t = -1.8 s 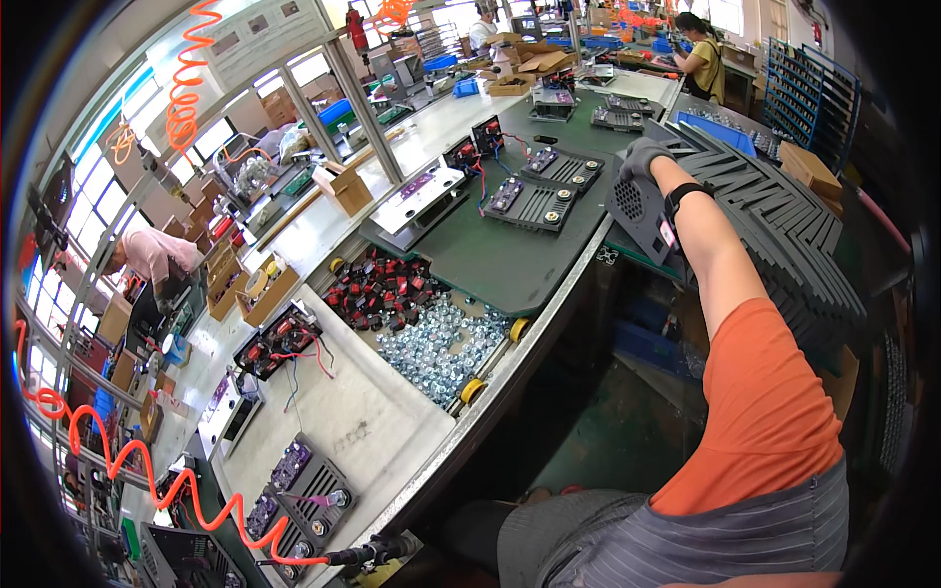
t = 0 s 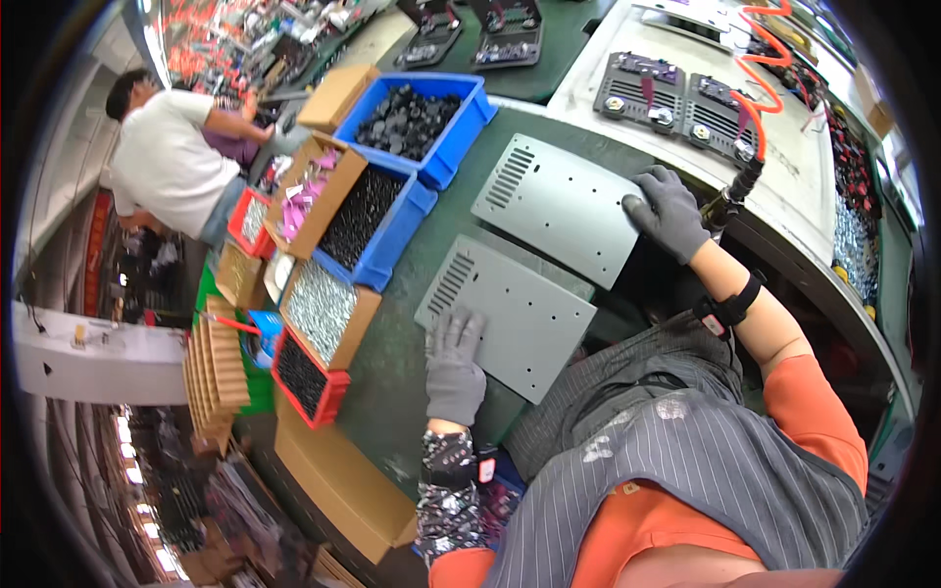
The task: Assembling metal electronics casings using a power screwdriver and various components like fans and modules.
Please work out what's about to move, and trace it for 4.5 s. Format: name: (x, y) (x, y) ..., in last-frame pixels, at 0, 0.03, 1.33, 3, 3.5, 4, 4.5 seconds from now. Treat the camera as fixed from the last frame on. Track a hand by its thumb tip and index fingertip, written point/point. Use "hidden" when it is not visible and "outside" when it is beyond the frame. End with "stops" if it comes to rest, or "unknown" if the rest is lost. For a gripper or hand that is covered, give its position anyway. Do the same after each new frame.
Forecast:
grey vented metal panel: (507, 318) (508, 317) (516, 300) stops
left hand: (476, 352)/(475, 316) (480, 357)/(476, 320) (445, 318)/(456, 300) (442, 308)/(455, 294) (443, 310)/(450, 296) (506, 316)/(448, 262) (517, 282)/(493, 244)
right hand: (631, 201)/(637, 187) (628, 206)/(634, 186) (429, 170)/(416, 127) (424, 114)/(420, 105) (411, 144)/(401, 140) (520, 294)/(482, 282) (564, 274)/(523, 211)

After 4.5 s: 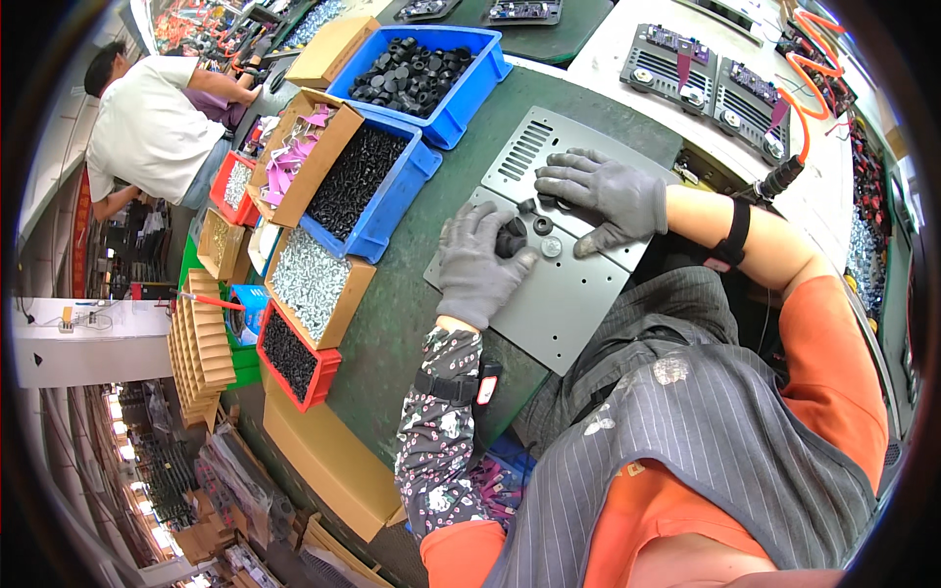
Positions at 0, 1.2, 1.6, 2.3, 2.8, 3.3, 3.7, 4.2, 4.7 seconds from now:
pneumatic screwdriver: (765, 188) (765, 188) (765, 188) (761, 196) (755, 200) (734, 76) (696, 64) (695, 67) (692, 75)
handful of silver screws: hidden hidden hidden hidden hidden hidden hidden (317, 277) (294, 297)
left hand: (530, 257)/(505, 215) (392, 294)/(398, 266) (400, 293)/(408, 266) (379, 296)/(388, 269) (375, 298)/(383, 272) (380, 302)/(388, 274) (394, 290)/(399, 270) (331, 274)/(316, 270) (291, 283)/(292, 277)
right hand: (585, 254)/(544, 181) (509, 131)/(519, 139) (492, 117)/(486, 123) (763, 238)/(759, 205) (730, 220)/(730, 202) (701, 87)/(705, 64) (677, 76)/(672, 50) (686, 81)/(671, 60) (684, 86)/(671, 64)

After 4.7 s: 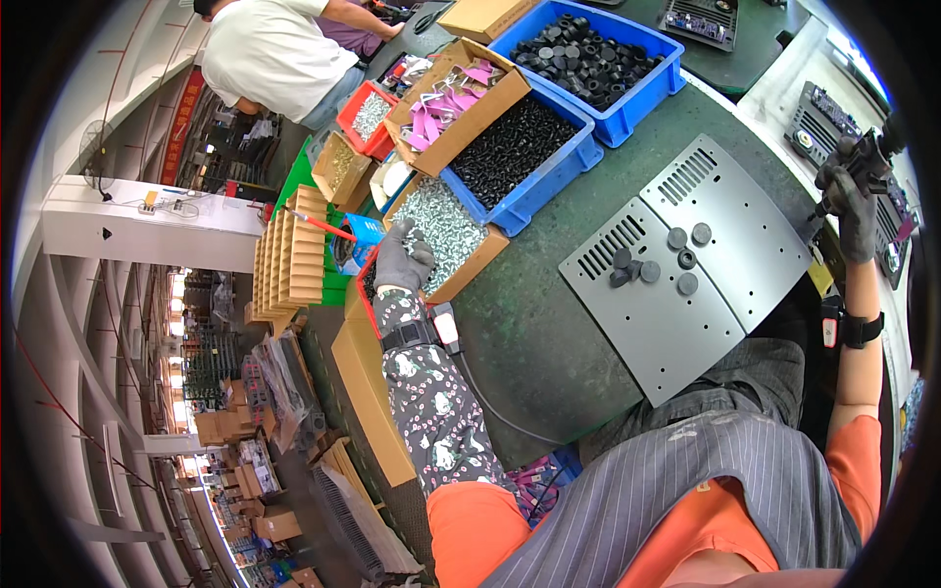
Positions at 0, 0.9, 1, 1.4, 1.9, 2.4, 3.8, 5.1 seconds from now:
pneumatic screwdriver: (853, 169) (855, 160) (861, 158) (869, 174) (803, 341) (805, 270) (500, 206) (758, 291)
handful of silver screws: (410, 243) (409, 257) (433, 272) (559, 344) (634, 374) (642, 372) hidden (603, 347)
black rubber foot: (619, 278) (619, 278) (619, 278) (619, 278) (619, 278) (619, 278) (579, 275) (579, 274)
left hand: (411, 228)/(413, 222) (404, 248)/(405, 228) (422, 262)/(427, 238) (557, 313)/(568, 294) (638, 338)/(652, 348) (646, 337)/(665, 332) (587, 280)/(573, 267) (606, 310)/(627, 298)
right hand: (840, 170)/(832, 140) (839, 154)/(836, 132) (839, 155)/(838, 132) (846, 185)/(836, 143) (731, 385)/(743, 299) (815, 282)/(777, 228) (512, 238)/(507, 200) (695, 312)/(694, 240)

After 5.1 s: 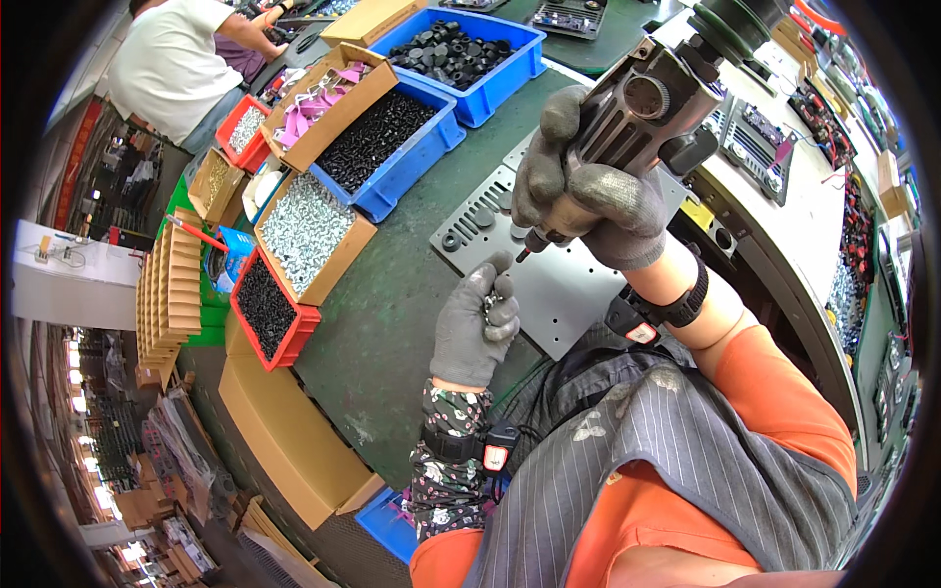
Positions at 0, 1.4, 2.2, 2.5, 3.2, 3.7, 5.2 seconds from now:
pneumatic screwdriver: (625, 132) (661, 110) (588, 65) (544, 62) (470, 92) (586, 79) (603, 56)
handful of silver screws: (488, 306) hidden hidden hidden hidden (483, 271) hidden
black rubber foot: (484, 218) (484, 218) hidden hidden hidden hidden (505, 167)
left hand: (484, 266)/(504, 254) (488, 229)/(479, 218) (497, 182)/(481, 179) (509, 194)/(499, 181) (468, 192)/(467, 186) (474, 238)/(493, 230) (502, 174)/(488, 158)
right hand: (571, 183)/(554, 124) (654, 109)/(625, 94) (565, 78)/(548, 65) (508, 86)/(508, 68) (459, 137)/(445, 104) (547, 114)/(532, 83) (577, 66)/(563, 54)

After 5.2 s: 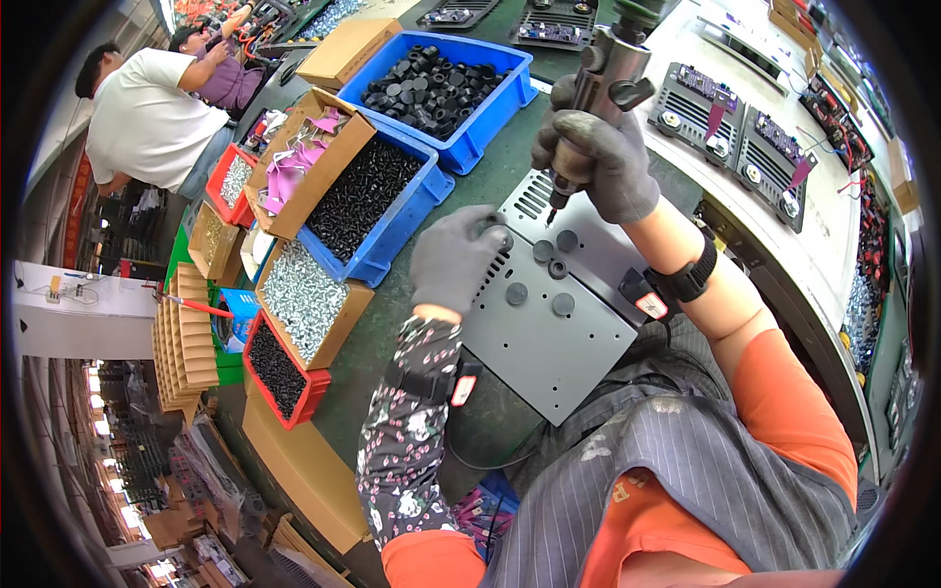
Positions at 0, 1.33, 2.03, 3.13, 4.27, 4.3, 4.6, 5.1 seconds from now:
pneumatic screwdriver: (598, 100) (558, 132) (707, 174) (595, 36) (646, 73) (650, 93) (675, 216) (729, 277)
handful of silver screws: hidden (471, 343) (548, 345) hidden (448, 314) (461, 324) (525, 349) (531, 367)
black rubber foot: (498, 222) (521, 216) stops
black rubber foot: (543, 251) (543, 251) (543, 251) (565, 159) stops
left hand: (495, 230)/(480, 211) (464, 305)/(477, 290) (550, 296)/(566, 284) (563, 167)/(553, 155) (432, 289)/(450, 265) (445, 294)/(464, 270) (514, 316)/(543, 294) (526, 330)/(541, 312)
right hand: (567, 121)/(550, 97) (517, 175)/(507, 131) (710, 188)/(661, 146) (558, 58)/(562, 44) (609, 88)/(589, 68) (621, 104)/(595, 80) (640, 255)/(609, 187) (691, 320)/(661, 230)

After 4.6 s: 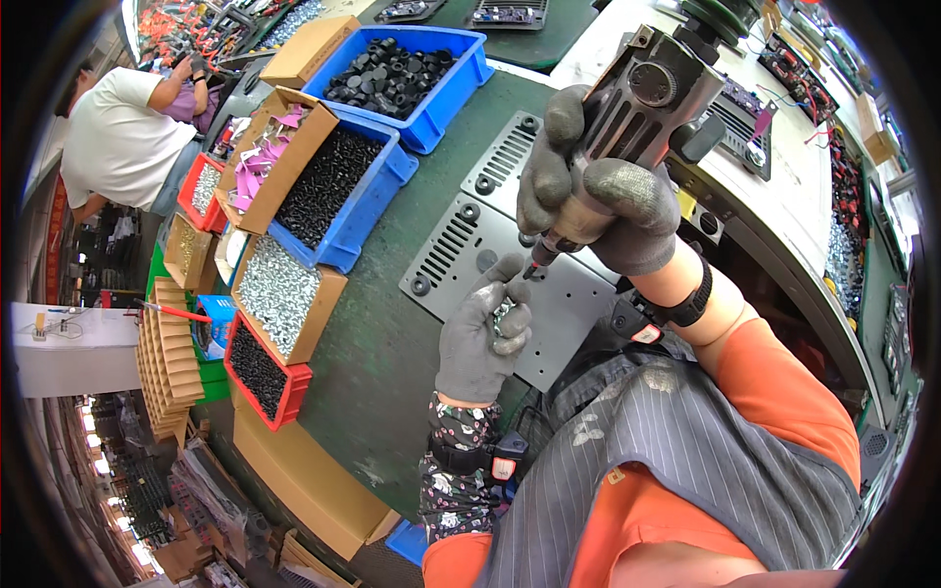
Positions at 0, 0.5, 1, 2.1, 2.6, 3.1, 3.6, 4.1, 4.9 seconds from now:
pneumatic screwdriver: (625, 135) (689, 178) (734, 169) (754, 108) (677, 93) (679, 99) (670, 98) (741, 123) (735, 169)
handful of silver screws: (501, 313) (509, 329) (550, 321) hidden hidden hidden (482, 242) (508, 304) (563, 321)
black rubber foot: (535, 202) (535, 202) (535, 202) (636, 186) (653, 182) (658, 175) (666, 179) hidden hidden
left hand: (486, 280)/(514, 257) (499, 291)/(513, 274) (541, 279)/(569, 270) (632, 202)/(618, 183) (657, 198)/(629, 190) (661, 190)/(640, 185) (488, 200)/(503, 195) (501, 276)/(508, 252) (553, 281)/(581, 268)
right hand: (595, 175)/(557, 120) (657, 224)/(612, 147) (722, 208)/(668, 149) (742, 119)/(716, 89) (645, 118)/(641, 100) (647, 127)/(641, 107) (643, 132)/(633, 100) (717, 137)/(691, 94) (747, 179)/(689, 133)

